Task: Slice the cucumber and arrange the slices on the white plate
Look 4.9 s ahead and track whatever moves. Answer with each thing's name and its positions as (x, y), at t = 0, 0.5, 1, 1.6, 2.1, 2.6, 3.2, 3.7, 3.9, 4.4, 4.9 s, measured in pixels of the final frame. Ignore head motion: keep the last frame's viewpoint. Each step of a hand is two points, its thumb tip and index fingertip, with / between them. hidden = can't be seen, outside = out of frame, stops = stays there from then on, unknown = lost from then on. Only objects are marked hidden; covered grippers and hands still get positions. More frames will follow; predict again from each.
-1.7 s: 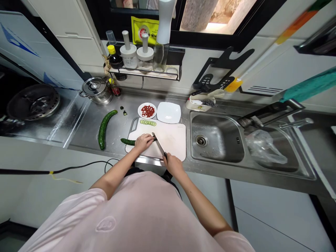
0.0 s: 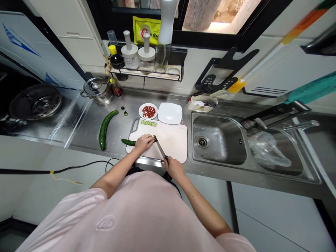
kitchen knife with black handle: (162, 149) (161, 148) (157, 141) (160, 149) (158, 143) (158, 143) (159, 144) (158, 143) (160, 149) (159, 146) (157, 142)
right hand: (165, 160)/(168, 161) (164, 159)/(167, 160) (161, 152)/(163, 153) (164, 159)/(167, 161) (161, 154)/(164, 156) (162, 155)/(165, 156) (163, 155)/(165, 157) (162, 155)/(165, 156) (164, 160)/(167, 161) (163, 157)/(166, 159) (161, 153)/(164, 154)

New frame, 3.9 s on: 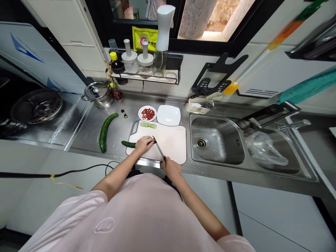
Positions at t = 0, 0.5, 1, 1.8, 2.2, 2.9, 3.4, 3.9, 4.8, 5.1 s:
kitchen knife with black handle: (160, 150) (158, 148) (157, 143) (159, 148) (160, 150) (161, 153) (164, 151) (165, 147) (168, 147) (169, 147)
cucumber slice: hidden hidden hidden hidden hidden hidden (157, 139) (157, 136) (154, 132) (155, 127)
left hand: (153, 142)/(155, 141) (153, 142)/(155, 141) (153, 142)/(155, 141) (153, 142)/(155, 141) (153, 142)/(155, 141) (153, 142)/(155, 141) (153, 142)/(155, 140) (152, 136)/(152, 132) (154, 132)/(154, 131) (153, 128)/(155, 127)
right hand: (164, 160)/(167, 162) (163, 158)/(165, 160) (161, 154)/(163, 155) (163, 159)/(166, 161) (164, 161)/(167, 163) (165, 164)/(168, 166) (169, 163)/(173, 165) (172, 161)/(175, 160) (175, 163)/(178, 161) (177, 163)/(179, 162)

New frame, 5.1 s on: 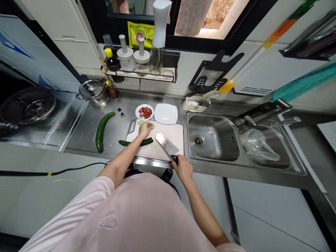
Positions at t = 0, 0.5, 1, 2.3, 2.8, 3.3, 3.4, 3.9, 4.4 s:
partly sliced cucumber: (135, 144) (135, 144) (135, 144) (136, 144) (136, 144) (136, 143) (136, 143) (128, 136) (122, 132)
left hand: (151, 127)/(152, 125) (152, 125)/(153, 122) (152, 126)/(153, 125) (143, 149)/(144, 140) (142, 147)/(144, 141) (142, 147)/(144, 140) (142, 146)/(144, 139) (136, 135)/(133, 130) (128, 128)/(123, 126)

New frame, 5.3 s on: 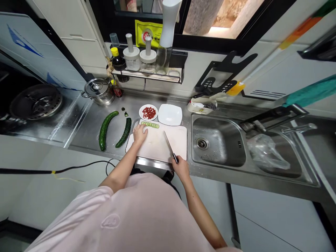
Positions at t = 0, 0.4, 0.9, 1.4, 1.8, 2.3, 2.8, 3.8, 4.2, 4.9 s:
kitchen knife with black handle: (170, 146) (170, 146) (170, 145) (170, 146) (168, 146) (161, 148) (159, 147) stops
cucumber slice: (157, 127) (157, 127) (158, 127) (153, 130) (149, 135) stops
left hand: (146, 129)/(145, 125) (156, 129)/(156, 124) (157, 127)/(159, 125) (153, 131)/(151, 130) (148, 135)/(147, 134) (145, 134)/(145, 132) stops
right hand: (173, 158)/(174, 159) (173, 158)/(174, 159) (174, 158)/(174, 160) (174, 159)/(175, 160) (173, 158)/(175, 160) (168, 159)/(171, 161) (165, 157)/(169, 159) (164, 157)/(167, 158) stops

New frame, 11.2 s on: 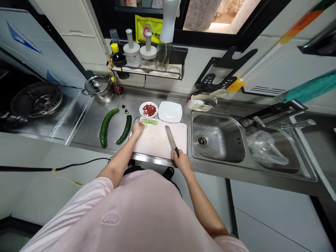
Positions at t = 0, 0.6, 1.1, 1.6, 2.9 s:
cucumber slice: (156, 122) (156, 122) (156, 122) (156, 123) (152, 133)
left hand: (144, 126)/(143, 125) (141, 125)/(142, 124) (142, 125)/(142, 125) (155, 124)/(157, 121) (151, 135)/(151, 132)

